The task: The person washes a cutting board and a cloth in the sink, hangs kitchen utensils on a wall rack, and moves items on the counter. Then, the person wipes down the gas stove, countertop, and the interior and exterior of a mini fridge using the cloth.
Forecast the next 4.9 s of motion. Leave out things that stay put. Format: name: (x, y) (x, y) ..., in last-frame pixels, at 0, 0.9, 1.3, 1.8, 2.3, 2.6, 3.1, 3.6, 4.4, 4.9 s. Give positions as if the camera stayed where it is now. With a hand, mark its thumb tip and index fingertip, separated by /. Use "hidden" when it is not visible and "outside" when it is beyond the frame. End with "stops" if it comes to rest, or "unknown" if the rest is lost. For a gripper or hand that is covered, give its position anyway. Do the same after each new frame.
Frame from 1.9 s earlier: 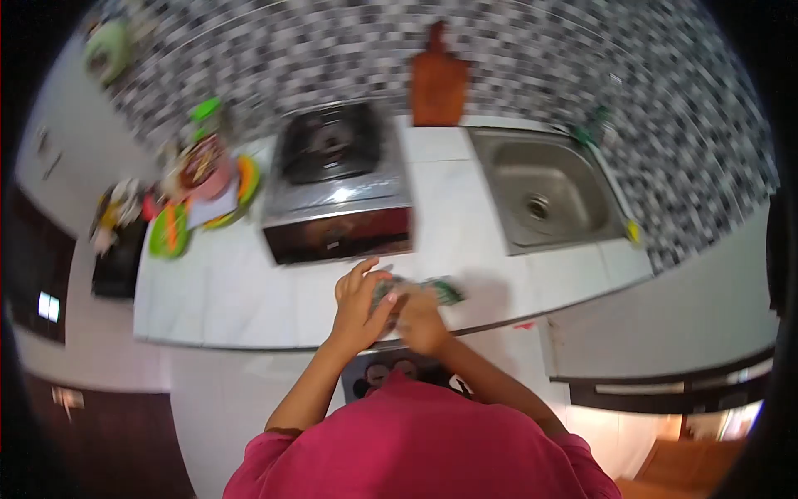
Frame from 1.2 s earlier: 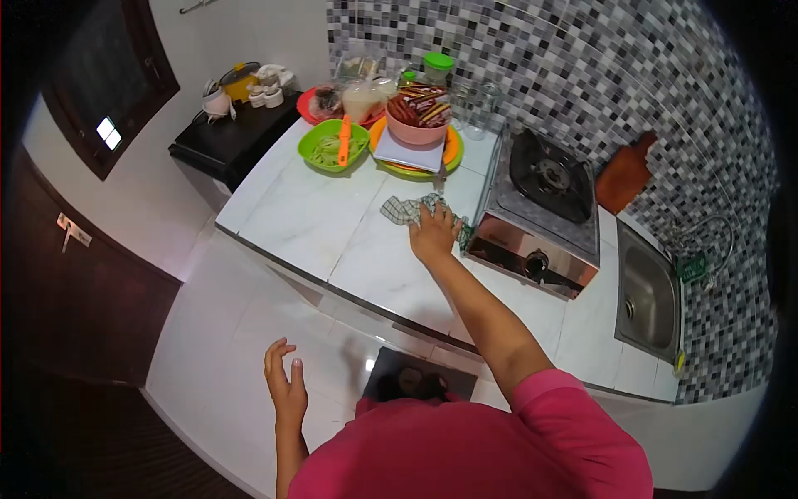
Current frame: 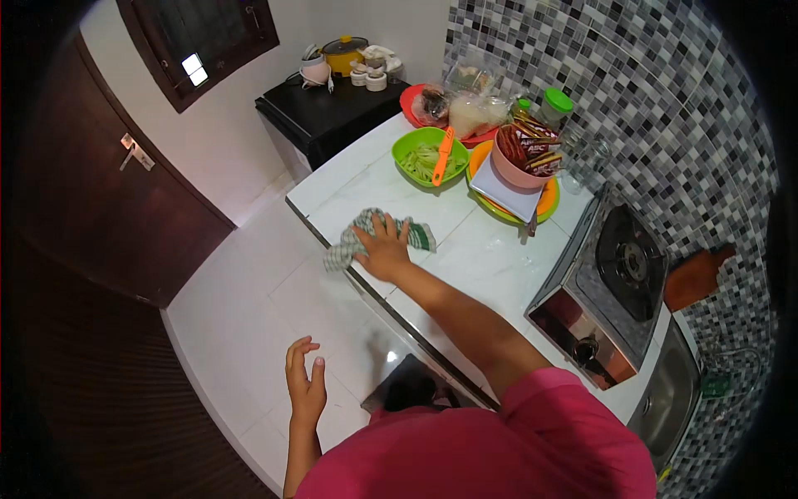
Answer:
green and white checkered cloth: (372, 238) (406, 243) (360, 164) (321, 200) (336, 165) (366, 138) (350, 154) (325, 236) (328, 229) (345, 238)
left hand: (320, 359)/(317, 348) (307, 260)/(310, 251) (271, 228)/(275, 221) (261, 211)/(265, 205) (266, 197)/(270, 191) (289, 175)/(292, 167) (238, 189)/(242, 182) (240, 192)/(245, 186) (254, 203)/(261, 195) (260, 197)/(266, 191)
right hand: (356, 259)/(355, 227) (391, 266)/(396, 234) (350, 174)/(357, 153) (313, 221)/(308, 193) (318, 185)/(320, 167) (356, 145)/(367, 129) (327, 161)/(337, 151) (316, 261)/(310, 246) (308, 248)/(309, 239) (320, 239)/(318, 219)

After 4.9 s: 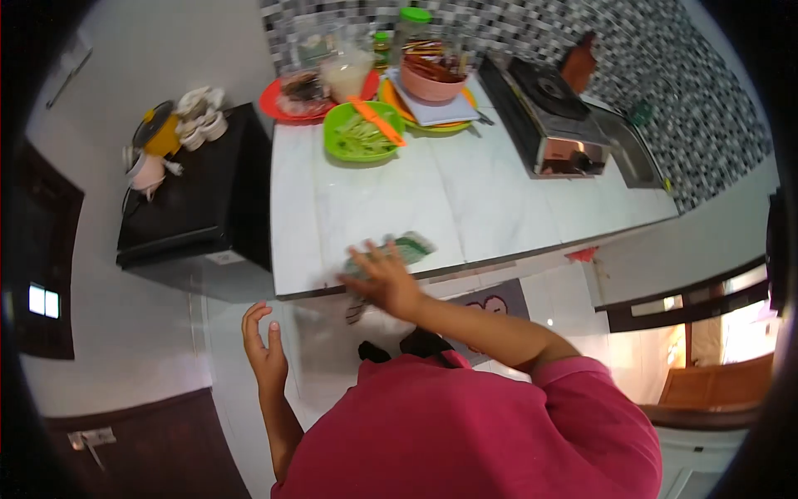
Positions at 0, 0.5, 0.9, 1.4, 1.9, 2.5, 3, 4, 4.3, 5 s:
green and white checkered cloth: (384, 261) (523, 248) (534, 245) (617, 232) (646, 197) (588, 196) (567, 209) (497, 156) (478, 121) (472, 166)
left hand: (272, 323)/(268, 311) (342, 298)/(337, 286) (476, 290)/(469, 278) (526, 273)/(524, 262) (539, 216)/(535, 204) (564, 186)/(561, 172) (578, 234)/(571, 222) (485, 308)/(476, 296) (483, 324)/(472, 312) (521, 318)/(506, 312)
right hand: (361, 288)/(342, 275) (519, 260)/(502, 248) (522, 259)/(513, 237) (609, 241)/(607, 222) (652, 199)/(658, 189) (582, 209)/(583, 191) (569, 230)/(564, 211) (498, 158)/(488, 150) (480, 123)/(478, 111) (474, 178)/(469, 160)

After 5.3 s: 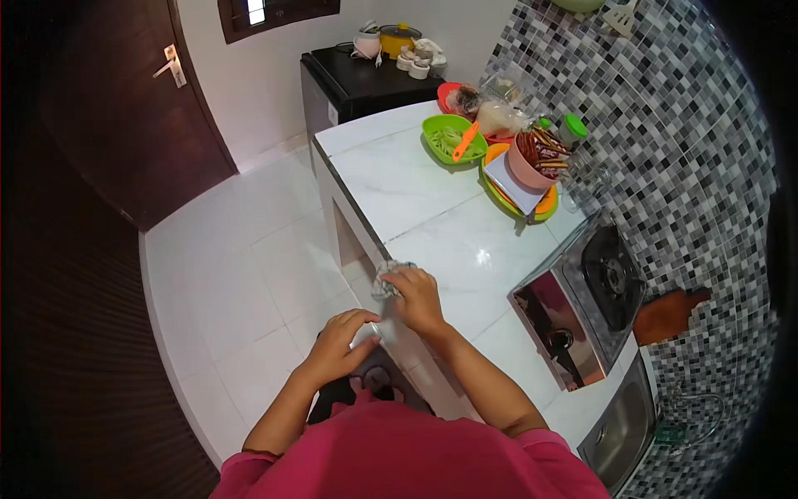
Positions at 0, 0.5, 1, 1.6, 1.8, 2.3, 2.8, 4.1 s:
green and white checkered cloth: (391, 279) (471, 347) (385, 248) (310, 142) (313, 143) (305, 132) (391, 77) (381, 71)
right hand: (406, 291)/(391, 275) (463, 376)/(461, 352) (385, 276)/(368, 256) (316, 152)/(307, 133) (320, 163)/(307, 141) (312, 138)/(305, 124) (383, 80)/(392, 74) (370, 74)/(380, 69)

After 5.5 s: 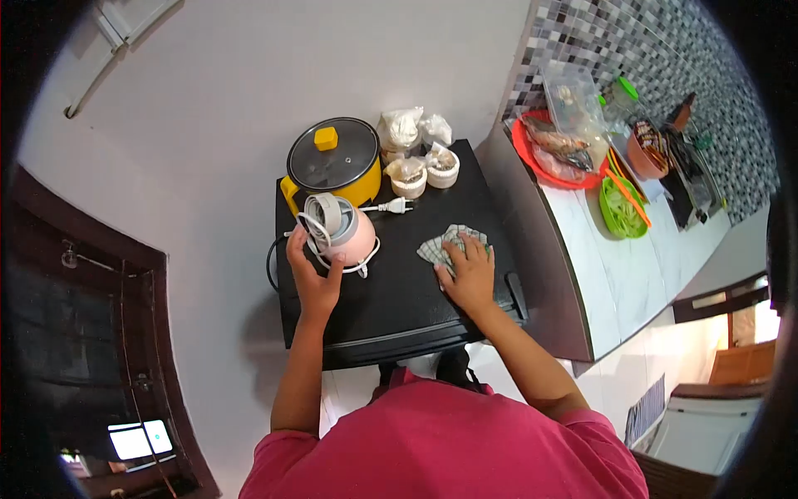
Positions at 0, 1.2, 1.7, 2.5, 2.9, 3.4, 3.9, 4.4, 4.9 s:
green and white checkered cloth: (450, 247) (470, 213) (380, 303) (490, 319) (435, 341) (381, 356) (373, 360) (369, 366) (417, 439)
mini fridge door: (405, 344) (405, 344) (405, 344) (405, 344) (405, 344) (405, 344) (405, 344) (408, 329) (427, 370)
left hand: (340, 253)/(301, 229) (296, 323)/(290, 307) (299, 320)/(296, 305) (368, 386)/(361, 374) (368, 395)/(362, 380) (348, 359)/(344, 349) (344, 357)/(342, 339) (343, 358)/(342, 339) (357, 379)/(352, 358)
right hand: (439, 270)/(447, 247) (459, 225)/(472, 207) (371, 330)/(373, 309) (479, 335)/(482, 320) (441, 361)/(427, 353) (378, 374)/(370, 362) (350, 374)/(349, 366) (349, 383)/(350, 375) (406, 453)/(406, 447)

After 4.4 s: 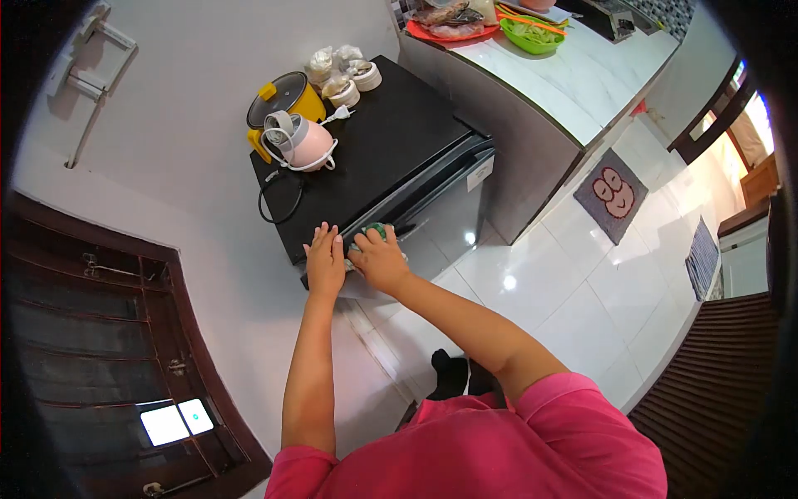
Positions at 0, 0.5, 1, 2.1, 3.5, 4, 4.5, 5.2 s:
green and white checkered cloth: (368, 241) (448, 298) (504, 284) (558, 215) (589, 257) (611, 287) (615, 344) (614, 306)
mini fridge door: (409, 225) (442, 252) (479, 260) (532, 260) (533, 247) (527, 254) (528, 265) (552, 243)
left hand: (338, 238)/(335, 228) (357, 249)/(345, 231) (434, 297)/(434, 282) (515, 203)/(510, 188) (556, 173)/(556, 142) (553, 176)/(553, 155) (547, 183)/(540, 175) (548, 173)/(559, 147)
right hand: (357, 267)/(354, 258) (445, 322)/(439, 311) (487, 308)/(492, 284) (546, 234)/(538, 208) (559, 230)/(555, 241) (607, 274)/(613, 284) (613, 349)/(617, 344) (604, 300)/(616, 299)

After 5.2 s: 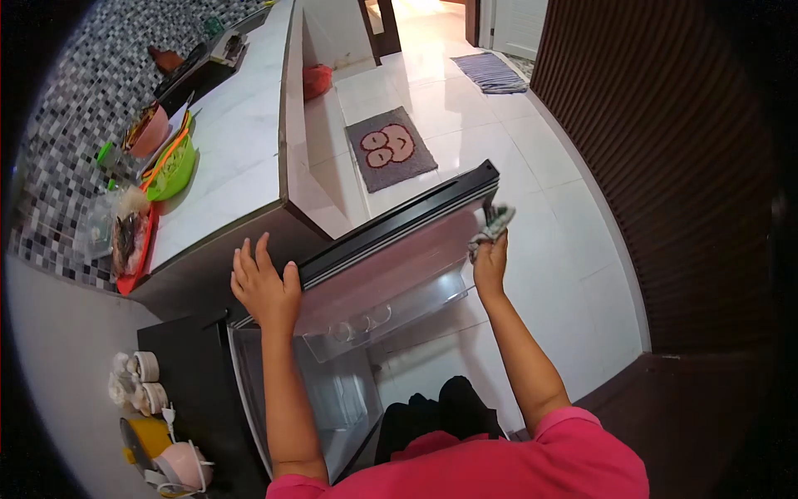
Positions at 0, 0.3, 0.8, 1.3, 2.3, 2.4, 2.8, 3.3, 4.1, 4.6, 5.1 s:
green and white checkered cloth: (491, 227) (480, 227) (483, 243) (342, 273) (454, 289) (435, 306) (438, 302) (413, 299) (429, 272) (420, 290) (394, 310)
mini fridge door: (380, 284) (376, 279) (380, 269) (373, 266) (370, 271) stops
left hand: (287, 265)/(263, 236) (284, 262)/(263, 238) (285, 255)/(264, 235) (293, 256)/(280, 226) (360, 355)/(349, 349) (355, 355)/(345, 348) (341, 357)/(334, 347) (343, 354)/(340, 347) (343, 348)/(339, 344) stops
right hand: (478, 240)/(485, 220) (469, 234)/(482, 210) (479, 248)/(494, 226) (342, 291)/(319, 301) (454, 280)/(466, 274) (430, 292)/(444, 289) (436, 295)/(453, 287) (413, 298)/(441, 284) (439, 265)/(430, 260) (406, 291)/(423, 272) (379, 320)/(382, 297)

